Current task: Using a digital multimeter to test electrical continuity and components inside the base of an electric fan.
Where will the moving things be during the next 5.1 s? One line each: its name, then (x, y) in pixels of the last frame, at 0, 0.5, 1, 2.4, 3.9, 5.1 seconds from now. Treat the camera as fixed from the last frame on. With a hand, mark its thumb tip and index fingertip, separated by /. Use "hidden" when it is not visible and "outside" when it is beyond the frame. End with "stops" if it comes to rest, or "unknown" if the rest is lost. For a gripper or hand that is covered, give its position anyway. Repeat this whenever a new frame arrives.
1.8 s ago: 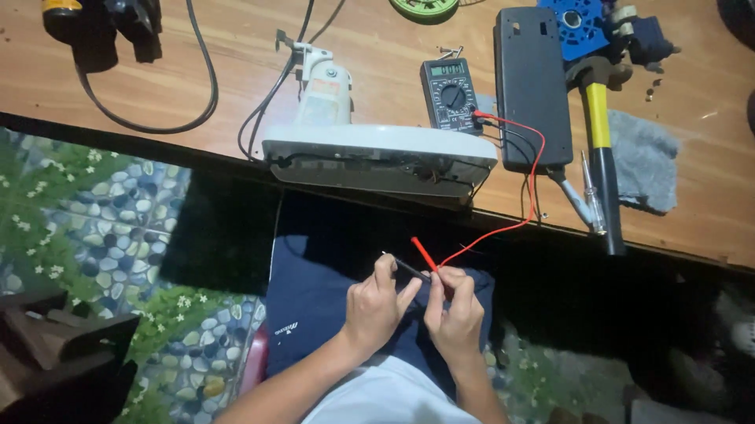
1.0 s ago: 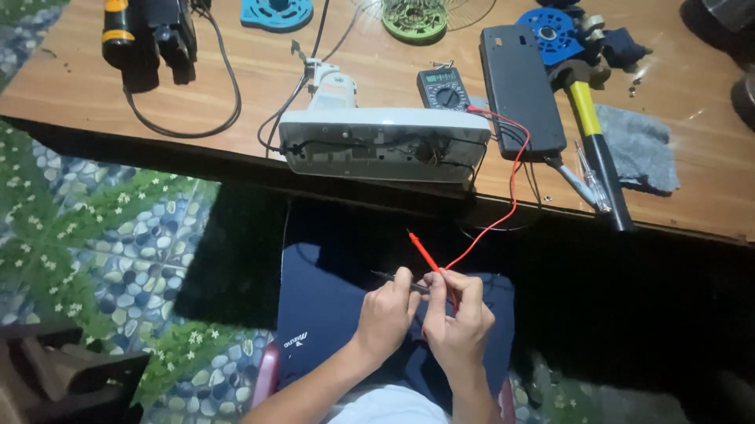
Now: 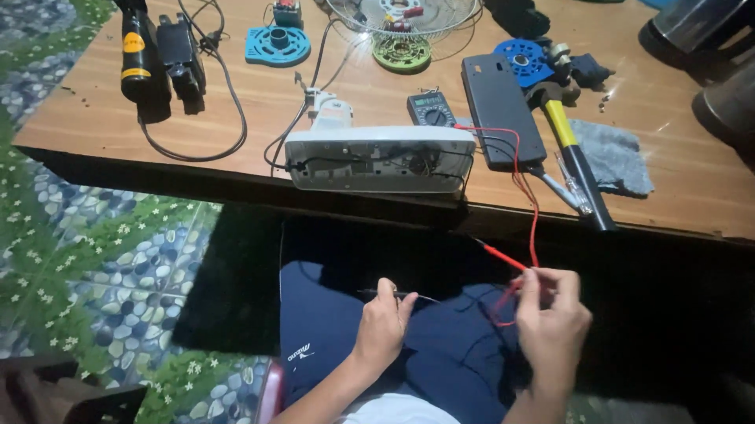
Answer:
red multimeter probe: (506, 259) (530, 255) (556, 308) (457, 279) (408, 281) (452, 154)
black multimeter probe: (383, 293) (405, 291) (412, 293) (404, 265) (393, 262) (383, 260)
left hand: (414, 297)/(400, 300) (406, 291)/(408, 306) (395, 287)/(416, 292) (396, 265)/(409, 275) (371, 259)/(404, 244) (361, 252)/(392, 267)
right hand: (529, 274)/(534, 275) (565, 275)/(571, 272) (582, 317)/(597, 309) (442, 276)/(445, 241) (432, 295)/(433, 282) (438, 159)/(442, 119)

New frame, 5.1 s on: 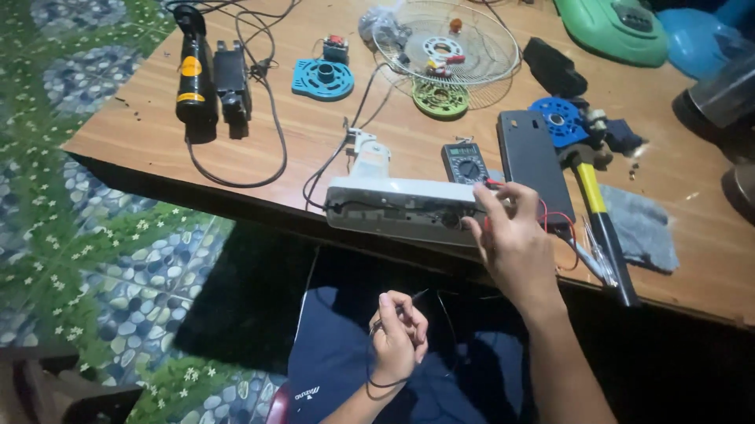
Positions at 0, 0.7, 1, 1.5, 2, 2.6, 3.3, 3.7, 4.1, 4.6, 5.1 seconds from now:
white plastic fan base: (405, 208) (383, 154) (380, 136) (370, 140) (365, 137) stops
red multimeter probe: (488, 219) (456, 155) (434, 171) (437, 173) (479, 161) (451, 189) (446, 184) (441, 184) stops
black multimeter probe: (405, 307) (404, 276) (398, 264) (395, 254) (385, 240) (358, 207) (367, 182) (357, 174) (367, 171) (373, 178) (375, 176)
left hand: (384, 296)/(413, 315) (388, 262)/(415, 287) (382, 256)/(411, 277) (380, 245)/(409, 265) (370, 234)/(399, 249) (348, 188)/(383, 201) (360, 177)/(367, 177) (343, 161)/(372, 197) (355, 158)/(377, 199) (364, 164)/(380, 202) (364, 165)/(381, 201)
right hand: (473, 220)/(483, 185) (452, 165)/(446, 152) (425, 166)/(434, 179) (425, 171)/(425, 164) (492, 142)/(470, 141) (450, 194)/(451, 184) (444, 185)/(446, 177) (445, 185)/(445, 180) (441, 187)/(441, 183) stops

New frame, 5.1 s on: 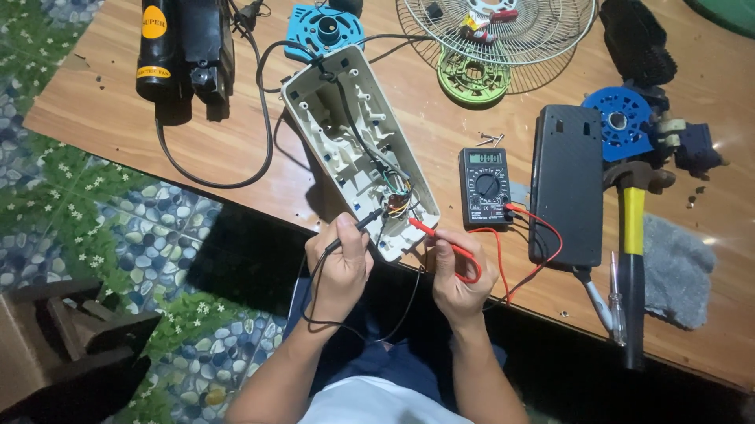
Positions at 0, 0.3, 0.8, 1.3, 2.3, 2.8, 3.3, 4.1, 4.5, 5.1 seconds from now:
black multimeter probe: (357, 227) (358, 225) (364, 223) (332, 250) (351, 229) (358, 223) (365, 222) (369, 218) stops
left hand: (344, 216)/(362, 257) (345, 215)/(363, 254) (352, 216)/(365, 245) (320, 243)/(334, 236) (328, 213)/(351, 227) (334, 206)/(357, 223) (342, 205)/(362, 223) (348, 201)/(367, 220) stops

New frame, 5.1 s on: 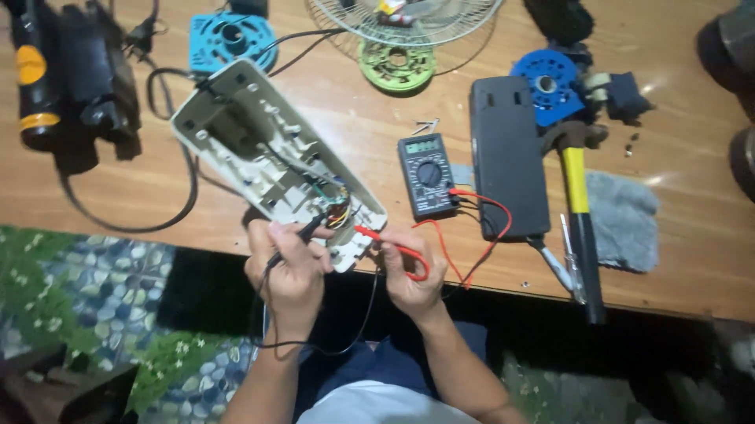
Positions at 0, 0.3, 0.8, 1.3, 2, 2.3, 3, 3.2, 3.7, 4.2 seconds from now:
black multimeter probe: (303, 234) (304, 233) (304, 232) (304, 231) (295, 238) (296, 252) (305, 248) stops
left hand: (272, 223)/(298, 238) (272, 220)/(300, 236) (272, 218)/(301, 233) (271, 219)/(297, 232) (262, 225)/(293, 238) (264, 238)/(293, 252) (275, 237)/(303, 253) stops

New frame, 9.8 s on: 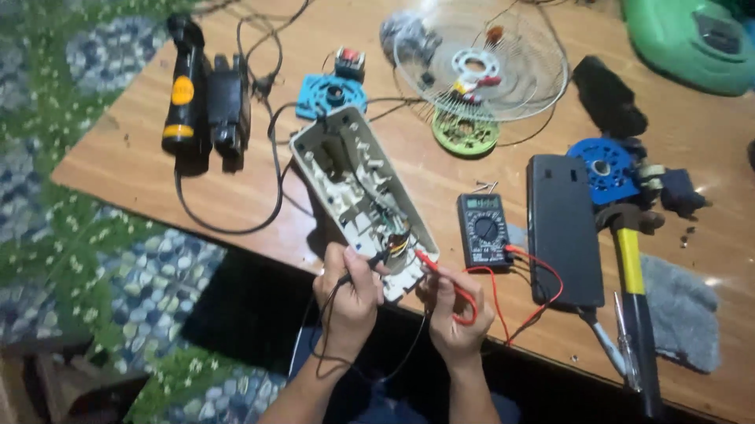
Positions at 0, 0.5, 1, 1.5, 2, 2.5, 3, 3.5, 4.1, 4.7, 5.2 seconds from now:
black multimeter probe: (367, 265) (367, 262) (368, 264) (370, 263) (369, 262) (377, 261) (372, 255) (372, 248) (375, 247) stops
left hand: (354, 248)/(363, 266) (350, 247)/(368, 268) (351, 247)/(369, 268) (354, 245)/(373, 266) (355, 247)/(373, 267) (360, 245)/(379, 266) (355, 241)/(375, 261) (355, 233)/(373, 252) (361, 230)/(376, 250) stops

